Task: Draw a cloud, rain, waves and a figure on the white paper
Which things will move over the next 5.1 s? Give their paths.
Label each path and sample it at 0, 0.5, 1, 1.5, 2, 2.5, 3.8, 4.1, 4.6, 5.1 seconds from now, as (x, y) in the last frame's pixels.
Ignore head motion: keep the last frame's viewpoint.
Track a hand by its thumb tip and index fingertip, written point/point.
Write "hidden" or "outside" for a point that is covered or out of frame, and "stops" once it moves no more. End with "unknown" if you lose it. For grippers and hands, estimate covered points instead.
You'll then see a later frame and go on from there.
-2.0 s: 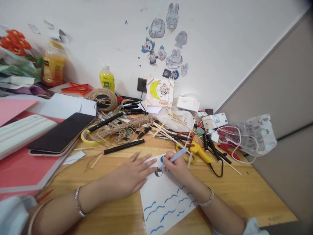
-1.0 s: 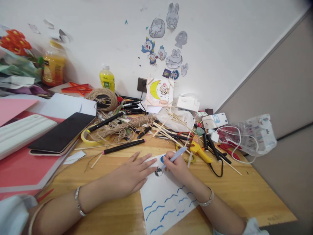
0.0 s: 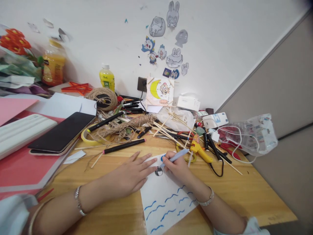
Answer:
light blue marker pen: (174, 158) (173, 158) (173, 158) (173, 158) (173, 157) (173, 157) (185, 160) (191, 154) (189, 150) (170, 160)
white paper with cloud and wave drawing: (165, 194) (165, 194) (165, 194) (165, 194) (165, 194) (165, 194) (163, 184) (162, 180) (163, 178) (162, 186)
left hand: (143, 176)/(157, 170) (143, 176)/(157, 170) (143, 176)/(157, 170) (143, 176)/(157, 170) (143, 177)/(157, 171) (143, 177)/(157, 170) (146, 173)/(151, 158) (143, 165)/(145, 154) (145, 174)/(151, 162) (147, 181)/(156, 163)
right hand: (162, 158)/(167, 166) (162, 158)/(167, 166) (162, 158)/(167, 166) (162, 157)/(167, 166) (162, 157)/(168, 166) (162, 156)/(168, 166) (168, 153)/(170, 159) (179, 142)/(178, 142) (175, 146)/(175, 148) (158, 158)/(165, 166)

